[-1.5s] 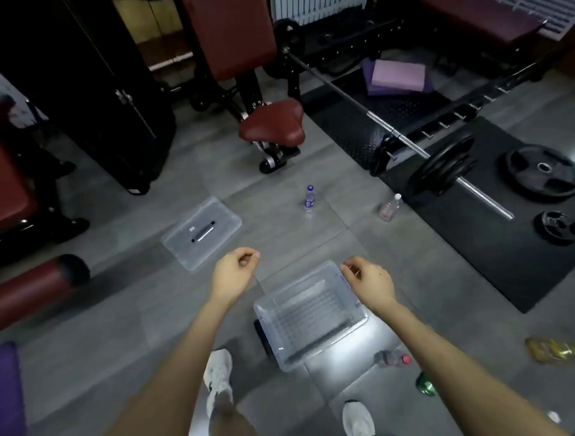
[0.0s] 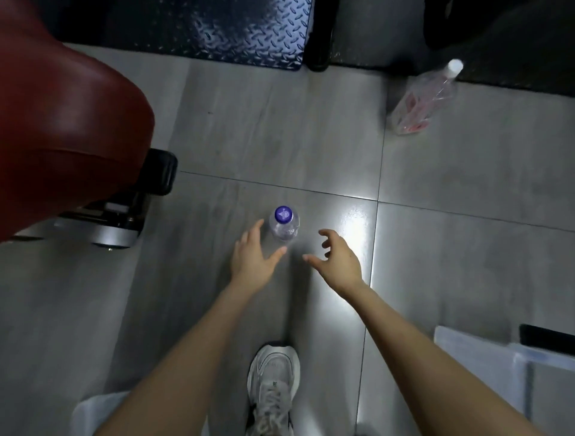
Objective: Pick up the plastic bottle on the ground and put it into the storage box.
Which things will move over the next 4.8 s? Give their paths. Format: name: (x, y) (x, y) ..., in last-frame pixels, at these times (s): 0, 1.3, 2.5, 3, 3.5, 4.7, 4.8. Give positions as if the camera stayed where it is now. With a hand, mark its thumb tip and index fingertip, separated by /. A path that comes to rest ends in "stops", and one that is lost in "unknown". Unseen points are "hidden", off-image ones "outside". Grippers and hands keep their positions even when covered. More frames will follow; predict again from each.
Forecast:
clear bottle with purple cap and label: (284, 225) outside outside stops
clear bottle with white cap and pink label: (422, 101) (422, 101) (422, 101) (422, 101) (427, 102) outside outside
left hand: (284, 247)/(258, 220) outside outside (493, 182)/(482, 175) (462, 99)/(434, 70) outside outside
right hand: (303, 256)/(319, 232) outside outside outside (462, 137)/(481, 126) outside outside

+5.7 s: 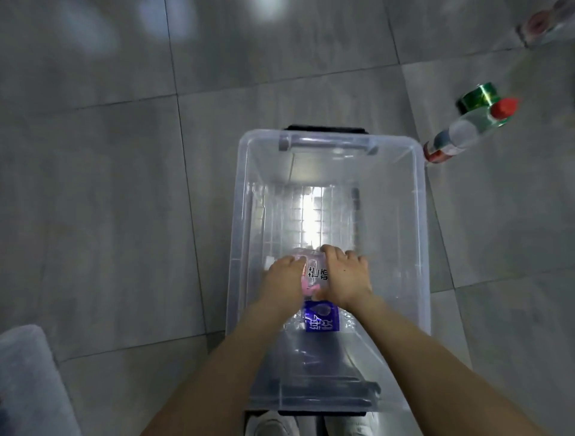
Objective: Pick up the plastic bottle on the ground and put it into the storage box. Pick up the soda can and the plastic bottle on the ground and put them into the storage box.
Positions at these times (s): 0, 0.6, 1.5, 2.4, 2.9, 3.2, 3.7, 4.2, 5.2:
clear bottle with white cap and pink label: (312, 274) (337, 284) stops
water bottle with red cap and red-white label: (465, 132) (465, 132) (465, 132) (445, 75) (312, 208) (307, 228) stops
green soda can: (479, 99) (479, 99) (479, 99) (479, 99) (479, 99) (479, 99) (479, 99) (479, 99) (523, 77)
left hand: (313, 285)/(306, 254) (299, 293)/(305, 257) (569, 129)/(523, 111) outside (335, 191)/(304, 207) (307, 251)/(292, 237) (316, 246)/(304, 228) (446, 109)/(457, 122) (520, 91)/(501, 58)
right hand: (312, 294)/(322, 247) (376, 300)/(370, 262) (570, 147)/(564, 122) (494, 81)/(481, 48) (350, 233)/(333, 200) (320, 257)/(311, 230) (346, 219)/(332, 207) (566, 120)/(560, 122) outside

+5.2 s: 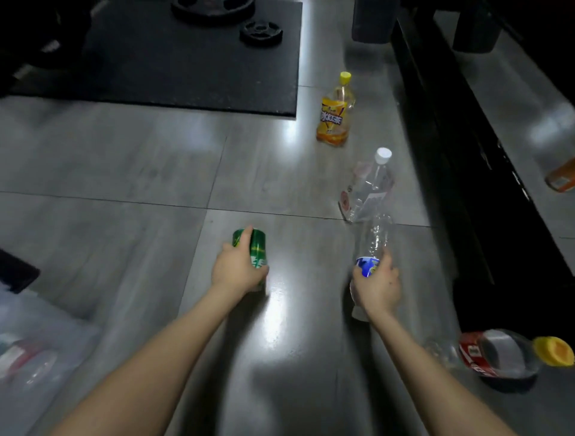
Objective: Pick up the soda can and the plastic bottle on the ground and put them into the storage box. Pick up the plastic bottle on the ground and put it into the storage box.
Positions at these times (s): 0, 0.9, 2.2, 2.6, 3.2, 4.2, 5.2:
green soda can: (252, 249) outside outside outside stops
clear water bottle with blue label: (370, 261) outside outside outside stops
cola bottle with yellow cap and red label: (494, 352) (494, 352) (494, 352) (494, 352) (494, 352) (433, 211) outside
left hand: (268, 263)/(249, 223) outside outside outside (342, 263)/(329, 234) (380, 197)/(352, 155) unknown
right hand: (359, 268)/(386, 249) outside outside (58, 292)/(78, 275) (446, 370)/(505, 388) (408, 212)/(436, 208) outside

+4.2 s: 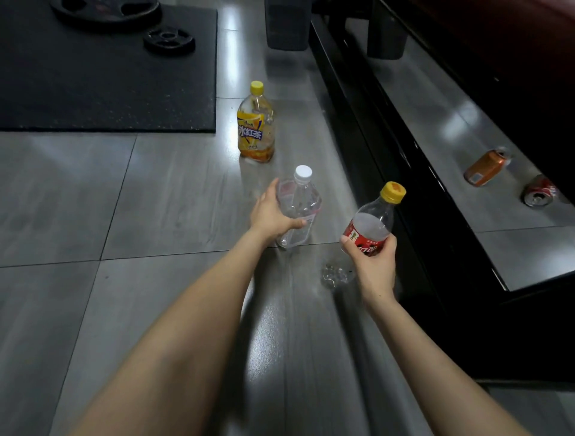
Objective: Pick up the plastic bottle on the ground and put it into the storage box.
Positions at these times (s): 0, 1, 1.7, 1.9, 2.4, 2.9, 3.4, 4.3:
clear bottle with white cap and pink label: (296, 209) hidden outside outside outside stops
cola bottle with yellow cap and red label: (365, 234) hidden outside outside outside stops

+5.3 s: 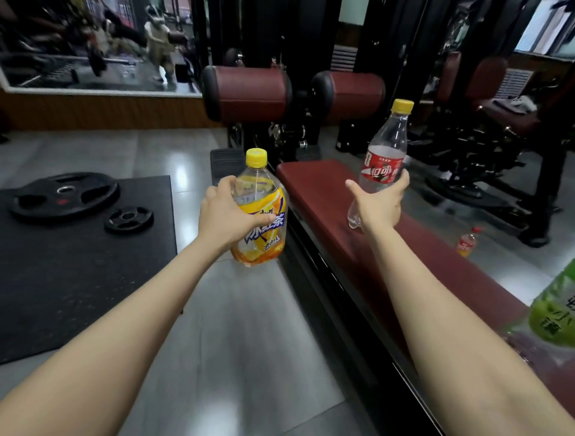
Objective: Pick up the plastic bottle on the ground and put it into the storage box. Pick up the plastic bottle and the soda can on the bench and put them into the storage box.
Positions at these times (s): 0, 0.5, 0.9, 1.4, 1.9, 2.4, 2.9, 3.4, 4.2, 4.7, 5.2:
yellow iced tea bottle: (258, 213) (162, 262) outside hidden hidden hidden hidden hidden hidden hidden hidden
cola bottle with yellow cap and red label: (382, 165) (266, 196) outside hidden hidden hidden hidden hidden hidden hidden hidden
white-capped bottle with lemon and blue label: (548, 319) (548, 319) (548, 319) (548, 319) (548, 319) (548, 319) (548, 319) (548, 319) outside outside outside
left hand: (277, 215)/(239, 180) (185, 260)/(116, 223) unknown
right hand: (348, 180)/(401, 172) (243, 226)/(281, 198) outside unknown

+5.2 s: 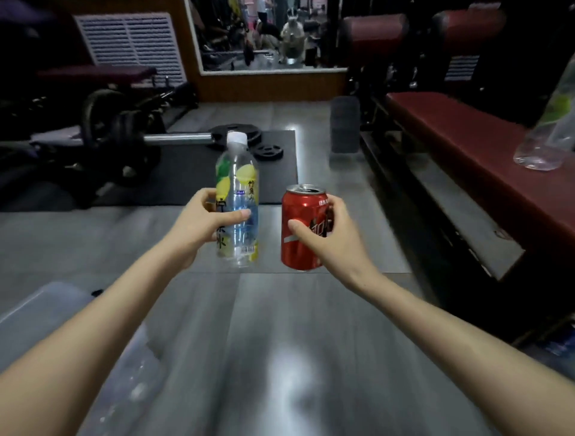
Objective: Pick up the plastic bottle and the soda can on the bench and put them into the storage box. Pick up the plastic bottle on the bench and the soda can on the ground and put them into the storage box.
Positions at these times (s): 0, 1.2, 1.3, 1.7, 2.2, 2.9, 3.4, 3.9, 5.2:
white-capped bottle with lemon and blue label: (237, 200) (54, 370) (65, 373) (73, 379) (73, 379) (73, 379) (73, 379) (73, 379) hidden
red cola can: (304, 227) (64, 318) (66, 315) (42, 330) (7, 390) (37, 353) (63, 320) (63, 320) hidden
white-capped clear bottle with green label: (553, 121) (553, 121) (553, 121) (553, 121) (553, 121) (553, 121) (553, 121) (553, 121) outside
left hand: (253, 214)/(234, 195) (61, 346)/(50, 374) (68, 347)/(59, 373) (8, 357)/(12, 371) outside (224, 231)/(227, 230) (295, 189)/(297, 189) (572, 6)/(531, 23) outside
right hand: (288, 224)/(309, 197) (42, 319)/(86, 296) (46, 316)/(89, 293) (19, 335)/(62, 301) outside/(34, 352) (255, 224)/(263, 239) (327, 206)/(328, 229) outside outside

